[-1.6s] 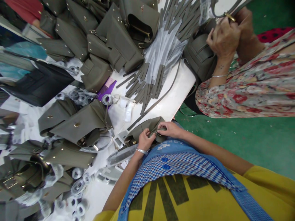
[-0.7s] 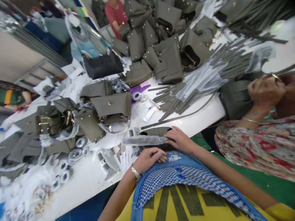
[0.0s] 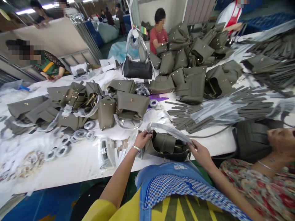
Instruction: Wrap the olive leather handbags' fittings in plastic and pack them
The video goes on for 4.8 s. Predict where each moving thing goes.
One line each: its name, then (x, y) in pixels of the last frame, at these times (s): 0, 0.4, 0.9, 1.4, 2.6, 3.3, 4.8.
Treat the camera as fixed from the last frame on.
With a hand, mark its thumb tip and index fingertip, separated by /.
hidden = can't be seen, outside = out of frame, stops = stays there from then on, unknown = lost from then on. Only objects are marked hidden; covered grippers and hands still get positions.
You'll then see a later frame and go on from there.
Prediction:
olive leather handbag: (168, 146) (170, 148) (175, 155) (176, 150) stops
plastic-wrapped olive strap: (171, 130) (181, 123) (198, 123) (196, 117) (197, 117) (197, 117) (194, 120)
left hand: (151, 134)/(152, 131) (165, 136)/(162, 133) (190, 142)/(188, 136) (187, 128)/(186, 127) (189, 122)/(195, 123) (190, 123)/(194, 123) (187, 136)/(188, 136)
right hand: (188, 144)/(186, 141) (184, 146)/(181, 138) (210, 118)/(191, 113) (187, 133)/(183, 128) (186, 133)/(183, 132) (187, 132)/(184, 130) (186, 136)/(199, 122)

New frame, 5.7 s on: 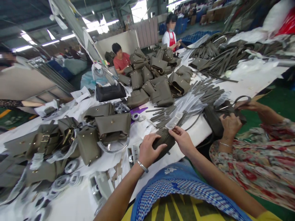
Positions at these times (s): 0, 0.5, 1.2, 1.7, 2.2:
olive leather handbag: (162, 144) (159, 147) (160, 152) (159, 153) (160, 156)
left hand: (163, 143)/(160, 137) (161, 136)/(160, 135) (160, 141)/(161, 140) (161, 141)/(161, 140) (163, 143)/(161, 143)
right hand: (170, 131)/(168, 127) (164, 139)/(163, 133) (164, 140)/(163, 137) (165, 141)/(164, 140) (166, 143)/(164, 141)

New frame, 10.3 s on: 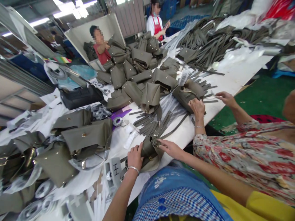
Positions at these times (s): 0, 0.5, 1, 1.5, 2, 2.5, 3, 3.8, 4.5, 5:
olive leather handbag: (150, 153) (150, 155) (148, 154) (149, 148) (149, 147) (149, 148) (143, 158) stops
olive leather handbag with gold clasp: (150, 97) (160, 106) (154, 105) (130, 111) stops
plastic-wrapped olive strap: hidden hidden hidden hidden hidden hidden (138, 131) (136, 158) (135, 158) (124, 153)
left hand: (142, 157)/(142, 142) (144, 160)/(142, 146) (143, 160)/(141, 147) (142, 155)/(140, 144) (142, 157)/(141, 144) (143, 157)/(141, 144) (129, 135)/(129, 131) (124, 177)/(125, 192) (126, 168)/(125, 171) (102, 162)/(101, 165)
right hand: (161, 145)/(158, 139) (166, 111)/(169, 110) (153, 105)/(154, 105) (151, 102)/(150, 103) (162, 103)/(160, 104) (162, 104)/(162, 105) (136, 140)/(136, 139) (151, 128)/(147, 131) (155, 137)/(151, 135) (157, 141)/(154, 141)

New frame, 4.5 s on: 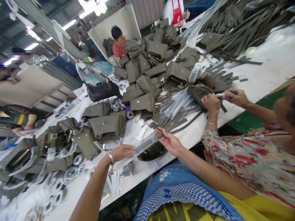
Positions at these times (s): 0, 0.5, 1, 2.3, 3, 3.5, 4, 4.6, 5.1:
olive leather handbag: (151, 149) (151, 149) (151, 149) (153, 150) (148, 156) (146, 156) (147, 156) (148, 154) (147, 154)
plastic-wrapped olive strap: (144, 146) (135, 141) (146, 149) (133, 158) (129, 166) (130, 167) (123, 157) (121, 157) (119, 157)
left hand: (136, 153)/(135, 156) (118, 145)/(117, 148) (144, 146)/(145, 150) (155, 136)/(156, 138) (153, 146)/(151, 147) (155, 145)/(153, 149) (157, 151)/(157, 144) (156, 151)/(157, 146) (157, 152)/(156, 147)
right hand: (163, 130)/(160, 128) (165, 134)/(163, 134) (162, 140)/(160, 139) (161, 139)/(159, 135) (155, 150)/(155, 145) (156, 149)/(154, 145) (157, 149)/(156, 146) (157, 149)/(157, 150) (166, 152)/(166, 152)

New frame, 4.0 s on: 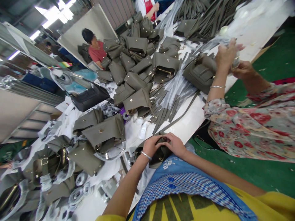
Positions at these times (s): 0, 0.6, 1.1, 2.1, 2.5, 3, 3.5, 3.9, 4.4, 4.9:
left hand: (165, 144)/(163, 136) (164, 144)/(164, 138) (165, 144)/(163, 140) (164, 145)/(162, 142) (165, 144)/(162, 142) (163, 143)/(161, 142) (162, 143)/(161, 146) (162, 144)/(161, 146) (164, 148)/(163, 149) (162, 145)/(162, 146)
right hand: (164, 142)/(163, 139) (164, 142)/(165, 142) (174, 142)/(173, 142) (167, 144)/(166, 144) (167, 143)/(166, 142) (166, 142)/(166, 142) (166, 142)/(167, 142) (170, 123)/(169, 124) (152, 124)/(150, 123) (144, 122)/(145, 121)

